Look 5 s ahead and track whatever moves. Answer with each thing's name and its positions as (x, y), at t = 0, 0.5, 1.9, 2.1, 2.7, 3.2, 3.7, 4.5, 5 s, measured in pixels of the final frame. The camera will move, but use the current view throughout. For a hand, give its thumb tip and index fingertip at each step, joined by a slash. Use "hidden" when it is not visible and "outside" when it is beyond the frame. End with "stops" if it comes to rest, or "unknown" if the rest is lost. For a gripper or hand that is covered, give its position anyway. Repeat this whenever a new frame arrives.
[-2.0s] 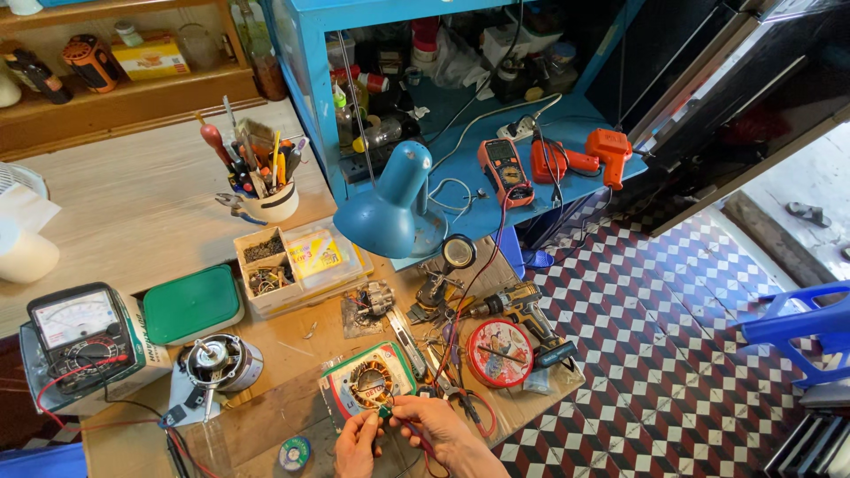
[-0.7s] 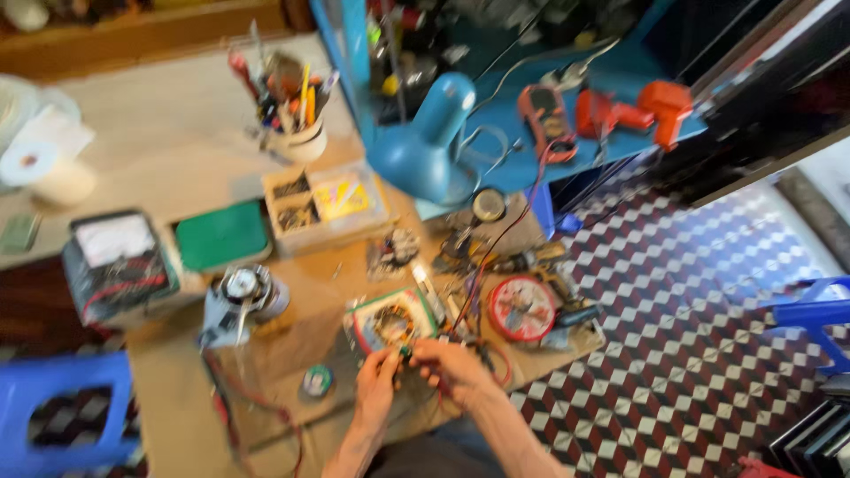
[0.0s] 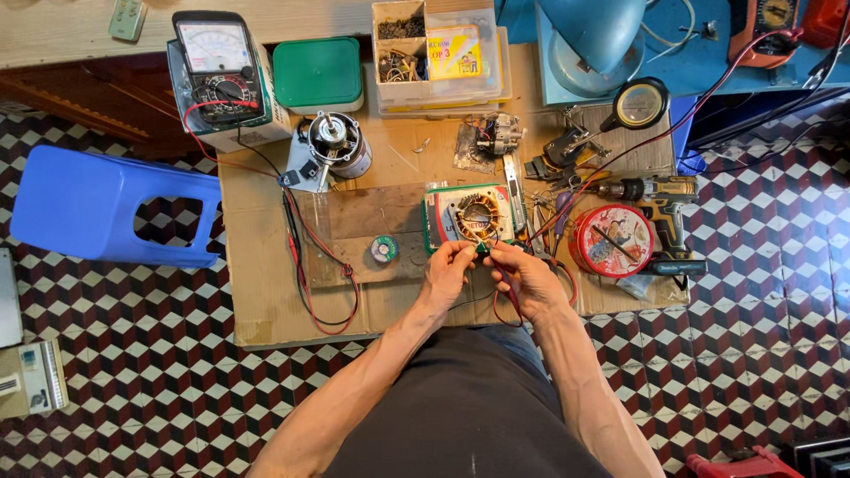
red multimeter test probe: (510, 287) (510, 291) (501, 286) (496, 290) (489, 289) (486, 290) (504, 289) (513, 298) (512, 301)
black multimeter test probe: (466, 274) (467, 293) (459, 288) (452, 288) (453, 278) (452, 279) (465, 288) (479, 274) (475, 276)
right hand: (497, 252)/(490, 244) (500, 252)/(493, 243) (490, 252)/(481, 246) (487, 256)/(478, 252) (480, 262)/(472, 260) (480, 263)/(472, 262) (497, 253)/(489, 249) (507, 256)/(498, 244) (505, 259)/(494, 250)

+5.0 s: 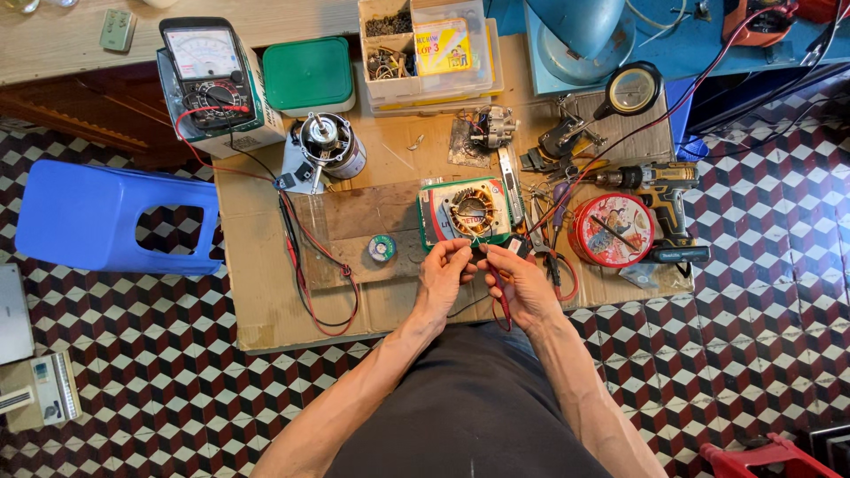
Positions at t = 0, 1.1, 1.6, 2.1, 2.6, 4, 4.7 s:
black multimeter test probe: (465, 272) (462, 289) stops

